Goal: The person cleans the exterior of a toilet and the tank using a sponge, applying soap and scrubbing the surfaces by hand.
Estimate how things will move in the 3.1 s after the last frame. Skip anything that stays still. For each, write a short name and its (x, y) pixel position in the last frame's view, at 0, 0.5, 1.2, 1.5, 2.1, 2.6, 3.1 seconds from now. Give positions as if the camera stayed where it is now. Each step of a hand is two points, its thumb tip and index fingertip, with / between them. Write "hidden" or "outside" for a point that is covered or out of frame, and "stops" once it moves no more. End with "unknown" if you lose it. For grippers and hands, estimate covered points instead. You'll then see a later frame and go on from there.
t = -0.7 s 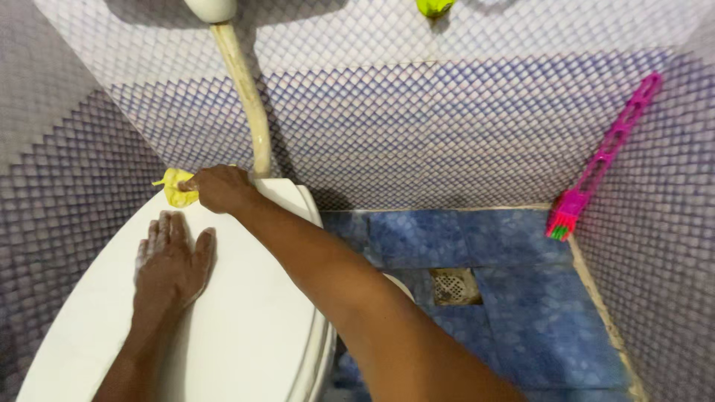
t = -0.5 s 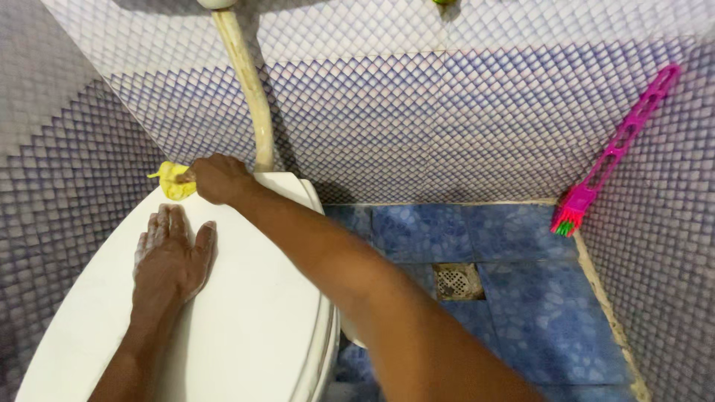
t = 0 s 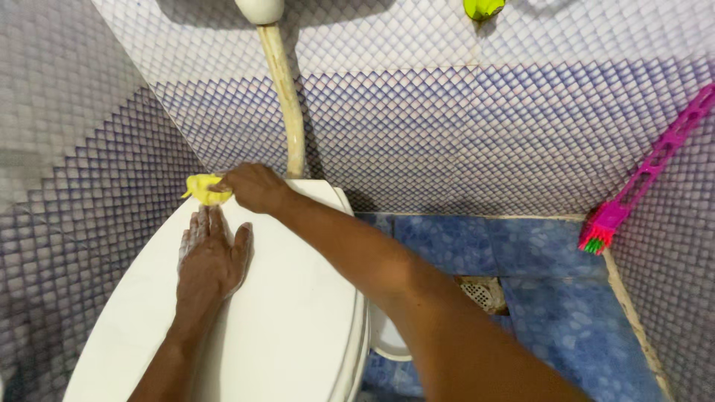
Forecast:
yellow cleaning cloth: (207, 189) (258, 185) (247, 204) (255, 232) (219, 264) (212, 285) (214, 311)
left hand: (246, 227)/(210, 206) (233, 225)/(211, 207) (219, 221)/(218, 208) (202, 254)/(200, 237) (192, 268)/(190, 250) (183, 263)/(186, 259) (158, 270)/(178, 268)
right hand: (237, 184)/(219, 183) (290, 195)/(267, 191) (273, 208)/(253, 203) (275, 231)/(245, 235) (249, 263)/(227, 266) (257, 274)/(230, 274) (261, 290)/(228, 299)

